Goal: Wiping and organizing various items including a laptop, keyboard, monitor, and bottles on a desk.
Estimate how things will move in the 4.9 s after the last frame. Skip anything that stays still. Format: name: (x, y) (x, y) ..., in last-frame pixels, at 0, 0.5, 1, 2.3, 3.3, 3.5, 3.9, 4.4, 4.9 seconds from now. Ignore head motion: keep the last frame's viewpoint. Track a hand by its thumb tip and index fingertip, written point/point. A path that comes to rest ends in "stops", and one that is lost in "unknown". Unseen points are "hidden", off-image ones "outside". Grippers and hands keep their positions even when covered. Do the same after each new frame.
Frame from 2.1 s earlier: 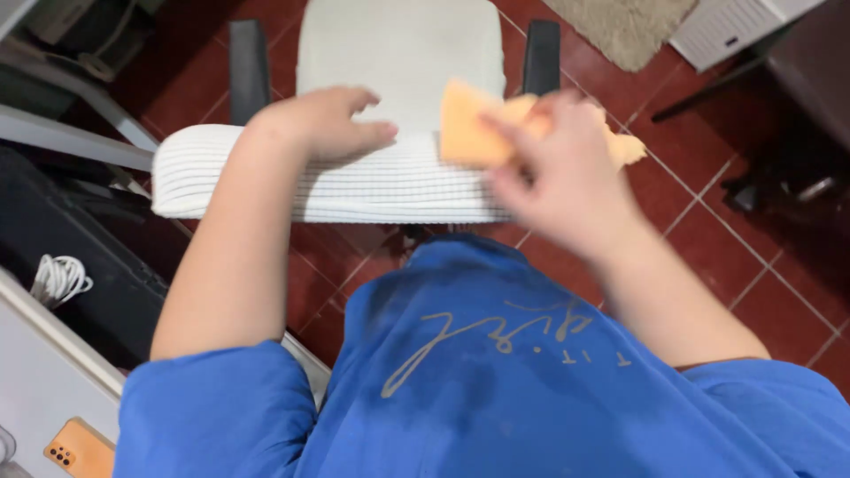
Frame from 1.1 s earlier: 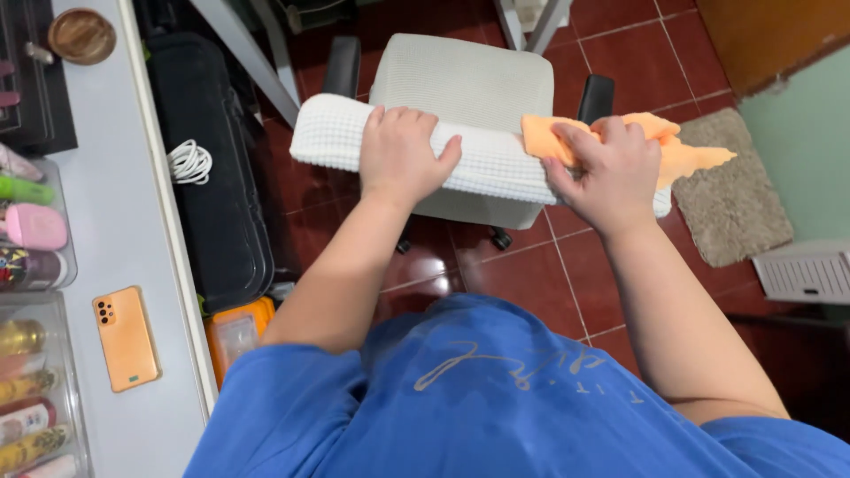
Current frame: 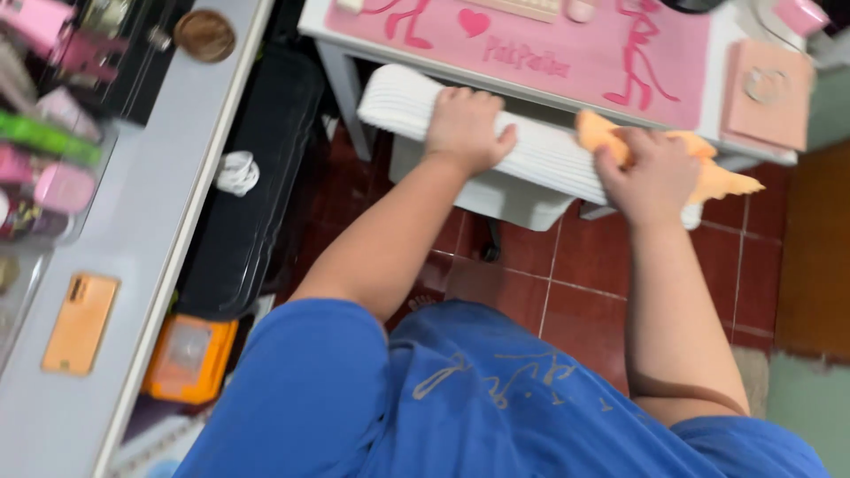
white office chair: (518, 159) (515, 143) (473, 136) stops
orange cloth: (664, 157) (520, 77) (109, 270) (205, 209) (625, 292) (615, 313) (700, 253) (769, 173) (748, 140)
orange smartphone: (81, 323) (81, 323) (59, 342) (261, 269) (620, 274) (723, 263) (840, 219) (715, 54) (699, 56)
left hand: (514, 129)/(493, 112) (463, 140)/(473, 107) (129, 304)/(92, 286) (243, 243)/(260, 230) (624, 262)/(610, 228) (728, 253)/(722, 212) outside/(822, 191) (699, 43)/(679, 45) (670, 56)/(653, 50)
right hand: (606, 154)/(615, 143) (535, 91)/(538, 77) (117, 272)/(102, 253) (224, 239)/(200, 215) (654, 268)/(630, 246) (687, 268)/(673, 247) (719, 232)/(719, 215) (787, 146)/(768, 138) (762, 121)/(748, 113)

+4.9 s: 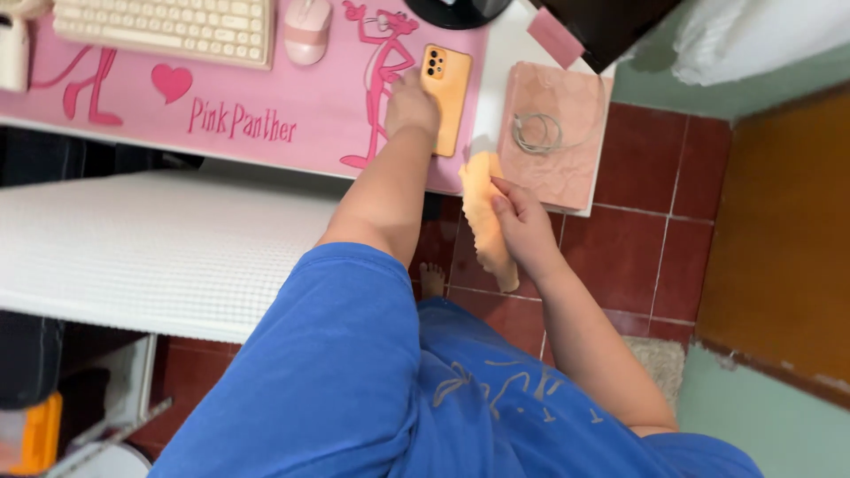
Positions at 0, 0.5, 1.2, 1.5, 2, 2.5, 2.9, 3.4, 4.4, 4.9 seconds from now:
orange cloth: (486, 219) (337, 145) outside outside outside outside outside outside outside outside
orange smartphone: (444, 100) (365, 208) outside hidden hidden hidden hidden hidden hidden hidden
left hand: (426, 93)/(413, 82) (277, 103)/(363, 156) outside outside outside outside outside outside outside outside
right hand: (496, 198)/(491, 180) (346, 148)/(352, 112) outside outside outside outside outside outside outside outside

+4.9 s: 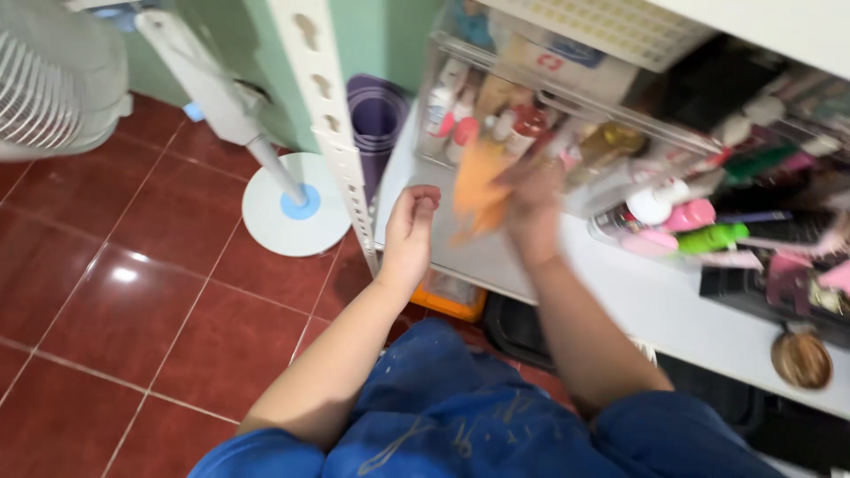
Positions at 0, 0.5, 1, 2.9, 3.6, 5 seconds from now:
orange cloth: (481, 183) (484, 59) (696, 186) hidden (597, 278) (570, 161)
black tape dispenser: (715, 80) (715, 80) hidden (790, 171) hidden hidden
left hand: (430, 202)/(438, 196) (468, 163)/(473, 154) (739, 112)/(727, 57) (734, 253)/(715, 177) (762, 153)/(756, 136) (534, 185)/(554, 157)
right hand: (516, 186)/(507, 183) (432, 29)/(420, 7) (755, 156)/(756, 152) unknown

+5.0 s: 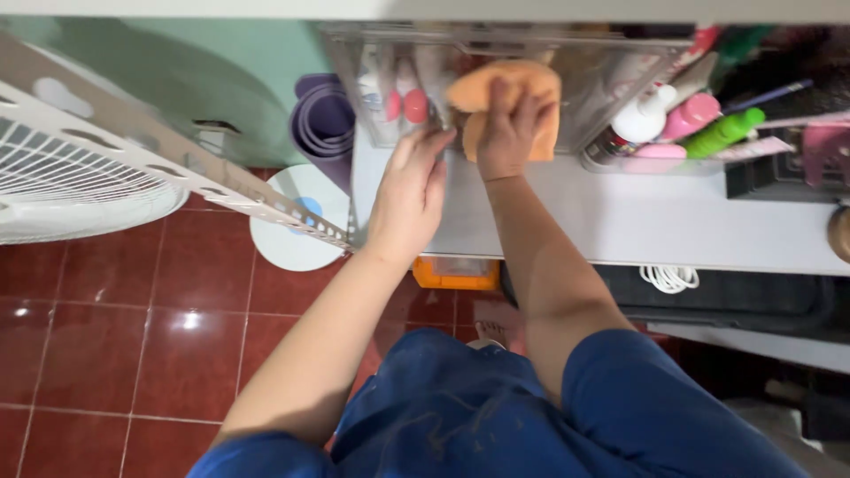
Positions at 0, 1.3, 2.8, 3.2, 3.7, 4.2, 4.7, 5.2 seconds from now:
orange cloth: (507, 109) (558, 218) (635, 224) (519, 193) (554, 185) (451, 189) (670, 234) (636, 148)
clear cosmetics case lid: (491, 93) (462, 198) (481, 175) (479, 108) (475, 111) (464, 100) stops
left hand: (440, 167)/(448, 134) (464, 281)/(448, 274) (464, 195)/(456, 192) (480, 79)/(463, 70) (460, 88)/(454, 95) (506, 183)/(513, 147) (619, 205)/(618, 184) (616, 198)/(621, 174)
right hand: (487, 113)/(489, 81) (565, 220)/(549, 209) (667, 190)/(664, 178) (535, 197)/(562, 173) (548, 186)/(567, 155) (458, 207)/(449, 188) (693, 219)/(689, 199) (638, 164)/(635, 144)

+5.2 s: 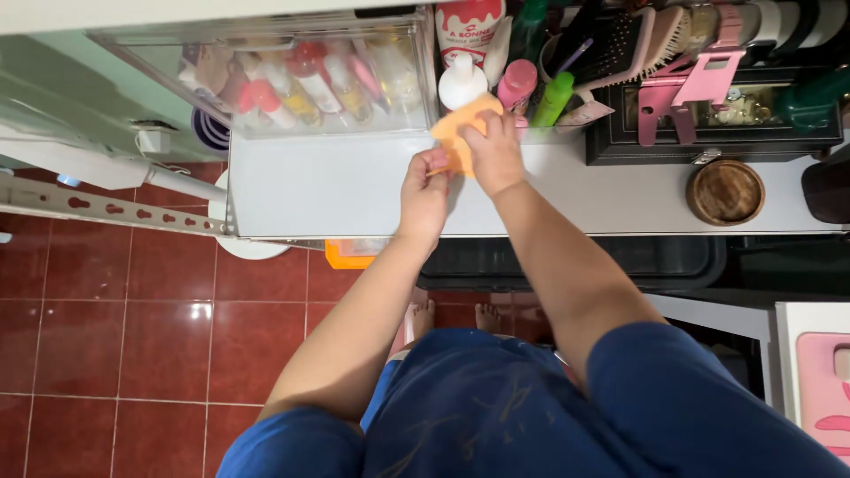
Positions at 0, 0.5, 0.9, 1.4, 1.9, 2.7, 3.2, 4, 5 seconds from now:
orange cloth: (465, 130) (502, 113) (476, 63) (557, 161) (625, 197) (626, 215) (494, 155) (494, 156) (535, 156)
clear tray of toiletries and hairbrushes: (521, 80) (521, 80) (521, 80) (521, 80) (529, 100) (488, 202) (443, 225) (429, 205) (471, 202)
pink compact case: (505, 125) (505, 125) (505, 125) (505, 125) (505, 125) (465, 239) (410, 254) (403, 239) (433, 231)
pink-capped bottle: (517, 84) (517, 84) (517, 84) (517, 84) (517, 84) (481, 212) (424, 232) (412, 216) (452, 207)
left hand: (443, 179)/(446, 157) (468, 155)/(473, 134) (472, 131)/(474, 107) (501, 137)/(489, 137) (530, 126)/(509, 129) (475, 245)/(456, 235) (415, 262)/(417, 250) (409, 244)/(400, 235) (436, 238)/(443, 232)
right hand: (474, 145)/(461, 127) (509, 110)/(503, 88) (493, 72)/(486, 43) (579, 168)/(578, 152) (652, 213)/(654, 190) (669, 195)/(671, 181) (506, 165)/(493, 145) (467, 129)/(452, 123) (537, 160)/(527, 152)

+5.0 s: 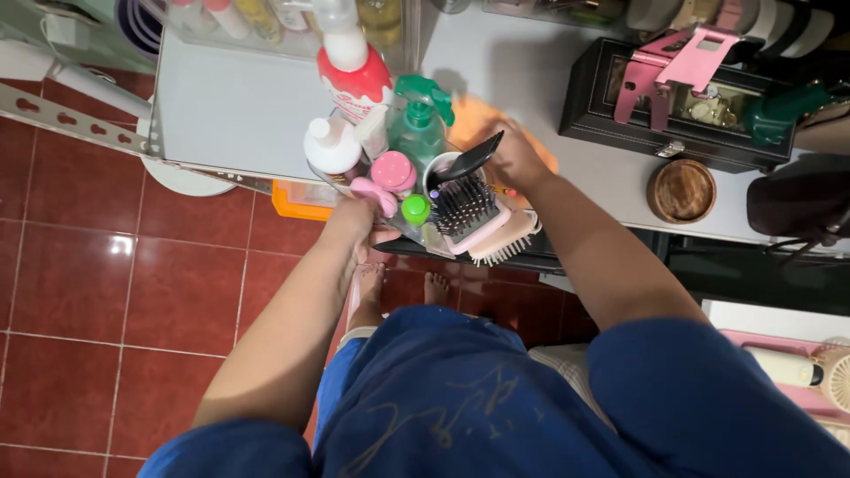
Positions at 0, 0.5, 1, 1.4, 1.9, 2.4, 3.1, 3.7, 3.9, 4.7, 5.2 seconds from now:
orange cloth: (491, 133) (562, 235) (564, 246) (606, 209) (618, 200) (578, 199) (488, 175) stops
clear tray of toiletries and hairbrushes: (414, 170) (464, 159) (482, 111) (488, 106) (491, 94) (495, 70) (483, 59) stops
pink compact case: (373, 195) (428, 184) (444, 132) (449, 129) (454, 124) (479, 96) (462, 85) (462, 85) (464, 80) (395, 143) (395, 145)
pink-capped bottle: (392, 171) (457, 163) (478, 109) (487, 104) (495, 97) (509, 58) (481, 39) (481, 39) (481, 39) (478, 52) (471, 61)
left hand: (376, 202)/(384, 197) (429, 194)/(438, 184) (445, 141)/(453, 129) (449, 136)/(457, 130) (456, 131)/(463, 126) (486, 106)/(447, 112) (438, 125)/(433, 109) (447, 132)/(448, 114) (449, 119)/(453, 108) (394, 150)/(379, 141) (394, 152)/(378, 143)
right hand: (491, 137)/(483, 127) (577, 190)/(562, 175) (586, 206)/(567, 189) (580, 154)/(587, 136) (590, 156)/(593, 148) (568, 163)/(599, 134) (484, 138)/(478, 122) (482, 67)/(483, 61) (492, 80)/(489, 65) (487, 54)/(486, 6) (492, 61)/(478, 31)

